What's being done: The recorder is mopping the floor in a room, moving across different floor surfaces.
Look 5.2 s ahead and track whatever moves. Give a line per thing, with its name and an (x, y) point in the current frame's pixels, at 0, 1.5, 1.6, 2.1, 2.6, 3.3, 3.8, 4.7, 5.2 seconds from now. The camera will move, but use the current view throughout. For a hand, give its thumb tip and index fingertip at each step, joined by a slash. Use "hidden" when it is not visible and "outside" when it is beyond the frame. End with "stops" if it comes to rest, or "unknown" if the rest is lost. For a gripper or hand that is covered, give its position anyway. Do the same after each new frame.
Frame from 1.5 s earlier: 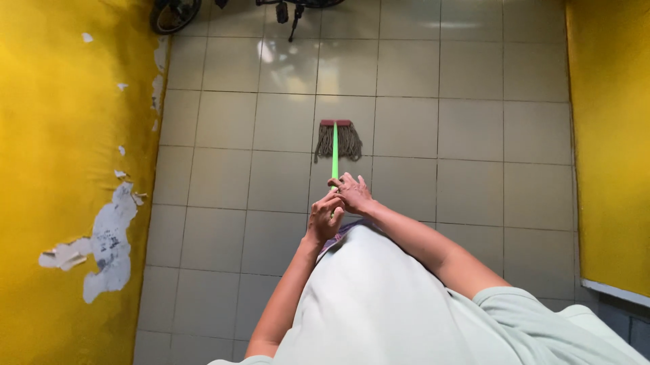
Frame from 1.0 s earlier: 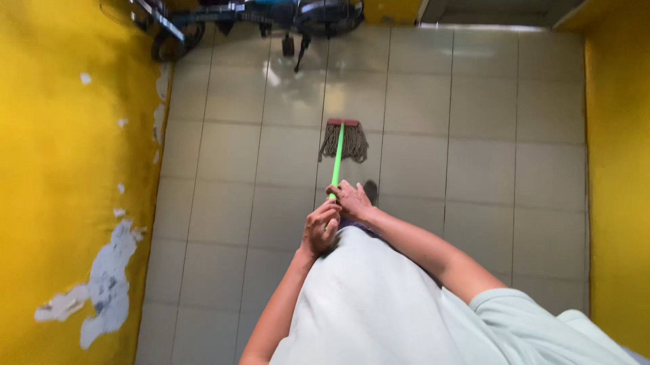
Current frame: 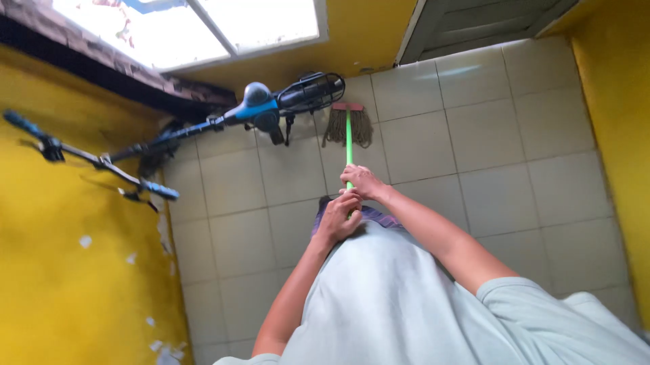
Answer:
string mop with green handle and pink head: (348, 125) (437, 69) (424, 74) (324, 121) (322, 151) (501, 139) (494, 162) (304, 258) (385, 261)
left hand: (357, 213)/(357, 211) (432, 105)/(422, 113) (418, 106)/(410, 116) (344, 139)/(346, 144) (334, 168)/(329, 177) (490, 224)/(481, 218) (470, 230)/(456, 233) (352, 308)/(350, 314) (440, 326)/(437, 322)
right hand: (340, 192)/(346, 184) (412, 125)/(417, 97) (398, 127)/(403, 99) (324, 162)/(324, 145) (322, 183)/(325, 180) (456, 182)/(464, 186) (437, 195)/(444, 200) (313, 283)/(318, 272) (387, 272)/(388, 268)

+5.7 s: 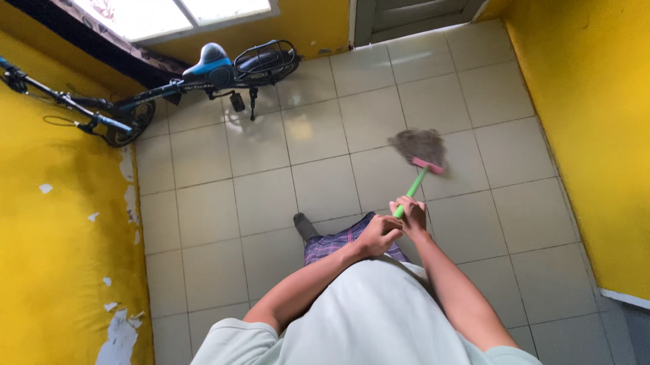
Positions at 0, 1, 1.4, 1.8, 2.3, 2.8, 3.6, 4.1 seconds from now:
string mop with green handle and pink head: (425, 166) (285, 228) (245, 278) (301, 274) (443, 260) (456, 308) outside outside
left hand: (399, 233)/(399, 231) (313, 288)/(316, 292) (281, 320)/(288, 317) (336, 323)/(336, 319) (440, 345)/(441, 337) outside/(419, 359) outside outside
right hand: (391, 204)/(397, 210) (297, 254)/(301, 249) (273, 289)/(273, 279) (324, 264)/(325, 261) (415, 283)/(420, 284) (407, 307)/(415, 310) outside outside

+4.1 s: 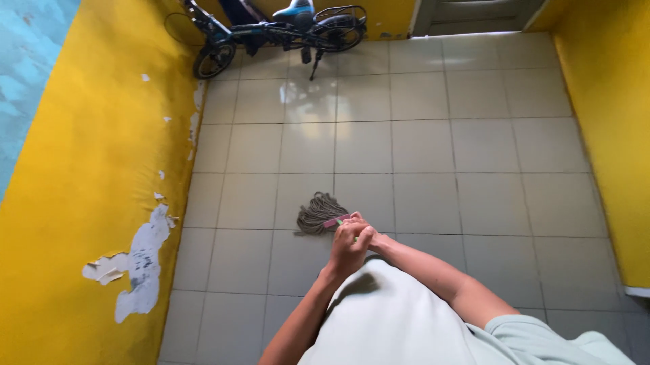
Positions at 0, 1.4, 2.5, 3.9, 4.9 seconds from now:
string mop with green handle and pink head: (331, 218) (494, 299) (338, 334) outside outside
left hand: (370, 230)/(372, 232) (448, 324)/(437, 335) outside outside outside
right hand: (343, 232)/(345, 233) (429, 299)/(433, 299) (337, 347)/(339, 342) outside outside

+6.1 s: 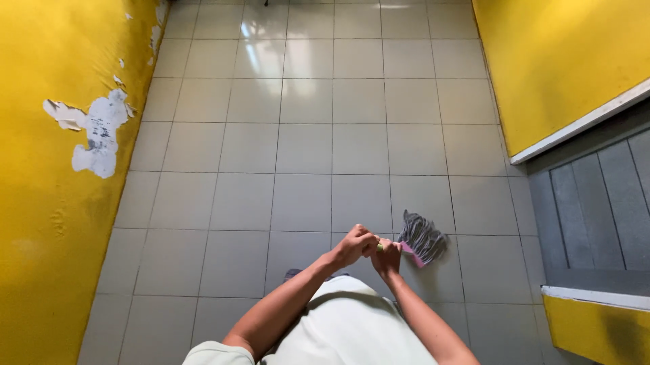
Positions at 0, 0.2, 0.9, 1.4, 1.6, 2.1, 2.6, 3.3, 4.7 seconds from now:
string mop with green handle and pink head: (413, 248) (400, 256) (216, 273) (239, 324) (272, 323) (388, 353) outside outside outside
left hand: (372, 241)/(361, 250) (366, 251)/(357, 253) (274, 300)/(274, 306) (271, 358)/(262, 364) outside outside outside outside outside
right hand: (369, 241)/(374, 247) (357, 246)/(362, 250) (240, 292)/(245, 282) (274, 317)/(272, 307) (291, 327)/(286, 315) (362, 361)/(367, 359) outside outside outside

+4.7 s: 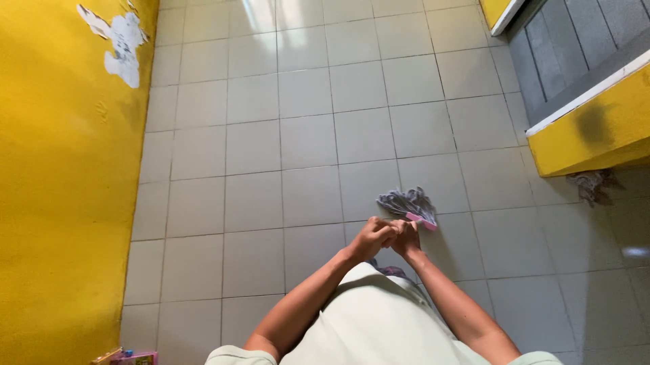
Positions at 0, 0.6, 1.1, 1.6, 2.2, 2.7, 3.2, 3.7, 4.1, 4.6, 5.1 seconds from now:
string mop with green handle and pink head: (414, 216) (308, 255) (254, 300) (332, 290) (470, 320) outside outside outside outside outside outside
left hand: (394, 230)/(388, 242) (298, 289)/(299, 294) (274, 319)/(275, 335) (369, 332)/(368, 329) outside outside outside outside outside outside outside
right hand: (383, 236)/(387, 233) (303, 281)/(305, 277) (274, 311)/(273, 310) (345, 297)/(348, 293) (430, 317)/(435, 320) (403, 347)/(405, 349) outside outside outside outside outside

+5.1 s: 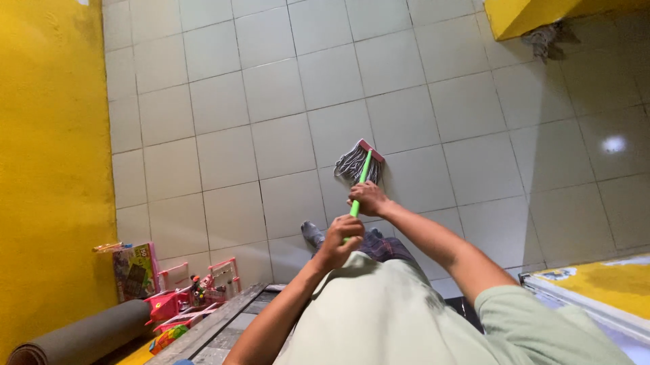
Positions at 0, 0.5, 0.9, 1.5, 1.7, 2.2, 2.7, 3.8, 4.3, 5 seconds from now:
string mop with green handle and pink head: (365, 170) (386, 151) (385, 122) (376, 32) (376, 6) outside outside outside outside outside
left hand: (360, 241)/(356, 241) (404, 240)/(401, 240) (393, 205)/(394, 205) (389, 85)/(390, 89) (390, 60)/(391, 65) outside outside outside outside outside
right hand: (349, 206)/(354, 205) (374, 208)/(378, 198) (373, 184)/(372, 177) (377, 101)/(369, 82) (377, 79)/(369, 60) (385, 5)/outside outside outside outside outside

